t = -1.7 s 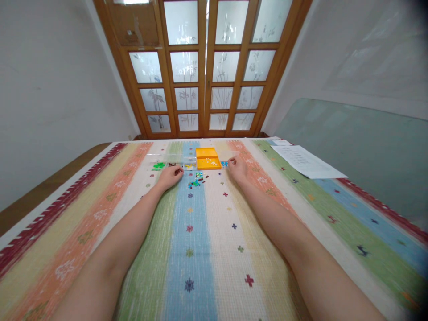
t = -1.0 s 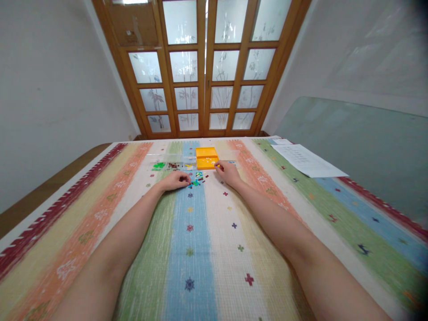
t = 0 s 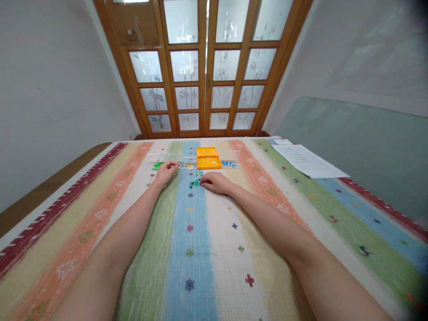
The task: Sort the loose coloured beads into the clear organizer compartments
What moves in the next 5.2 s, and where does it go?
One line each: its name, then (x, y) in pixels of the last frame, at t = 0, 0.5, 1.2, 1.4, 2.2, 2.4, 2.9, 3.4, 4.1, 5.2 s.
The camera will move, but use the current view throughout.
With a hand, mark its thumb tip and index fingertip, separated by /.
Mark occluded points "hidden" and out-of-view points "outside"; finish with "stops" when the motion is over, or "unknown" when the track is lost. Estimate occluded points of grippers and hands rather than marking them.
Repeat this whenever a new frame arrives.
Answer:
small blue bead: (201, 182) (202, 181) (207, 175) (215, 165) hidden hidden hidden hidden hidden hidden
small brown bead: hidden hidden hidden hidden hidden hidden (192, 182) (191, 179) (192, 180) (178, 167)
left hand: (179, 166)/(178, 166) (170, 164)/(170, 164) (172, 166)/(172, 167) (173, 167)/(173, 168) (186, 174)/(187, 174) (189, 178)/(191, 178) (192, 183)/(193, 183) (188, 180)/(192, 181) (191, 181)/(193, 182) (177, 168)/(178, 168)
right hand: (203, 185)/(200, 186) (207, 185)/(203, 186) (209, 176)/(207, 176) (217, 167)/(215, 167) (230, 161)/(230, 161) (229, 161)/(229, 162) (225, 162)/(225, 163) (223, 164)/(222, 164) (218, 168)/(216, 167) (200, 190)/(194, 189)

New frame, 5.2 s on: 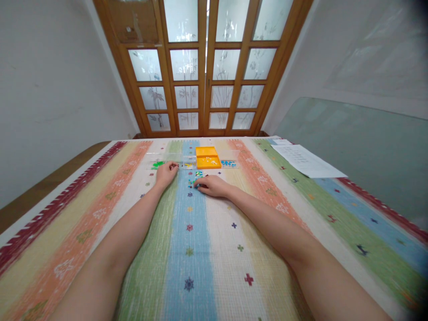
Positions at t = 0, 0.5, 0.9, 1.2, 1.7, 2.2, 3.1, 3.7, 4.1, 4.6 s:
small blue bead: (195, 185) (195, 185) (198, 182) (207, 169) (233, 159) hidden hidden hidden hidden hidden
left hand: (177, 167)/(177, 168) (173, 165)/(172, 167) (175, 166)/(175, 168) (174, 166)/(175, 168) (175, 166)/(175, 168) (184, 171)/(186, 172) (193, 184)/(195, 184) (191, 179)/(193, 179) stops
right hand: (200, 189)/(193, 189) (200, 189)/(195, 189) (199, 185)/(197, 186) (208, 171)/(207, 173) (234, 159)/(233, 161) (229, 160)/(228, 162) (224, 161)/(224, 163) (206, 177)/(201, 174) (202, 183)/(196, 182) (203, 182)/(199, 181)

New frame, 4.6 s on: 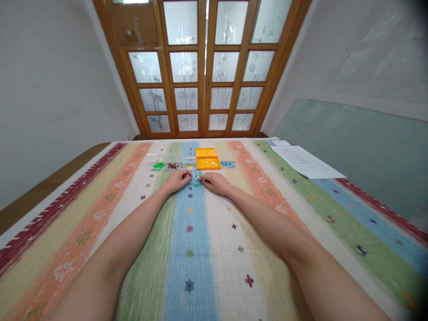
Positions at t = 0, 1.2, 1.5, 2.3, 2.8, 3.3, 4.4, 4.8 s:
small green bead: (191, 175) (184, 169) (181, 166) (153, 161) hidden hidden hidden hidden
small blue bead: (200, 179) (232, 158) hidden hidden hidden hidden hidden hidden
left hand: (190, 178)/(192, 179) (183, 172)/(185, 171) (181, 170)/(182, 169) (155, 162)/(154, 162) (163, 163)/(163, 159) (197, 179)/(199, 178) (198, 182)/(199, 181) (197, 179)/(199, 177)
right hand: (203, 183)/(198, 182) (233, 159)/(231, 157) (231, 161)/(229, 158) (227, 162)/(224, 159) (221, 165)/(218, 164) (219, 166)/(216, 165) (209, 176)/(206, 178) (213, 174)/(210, 175)

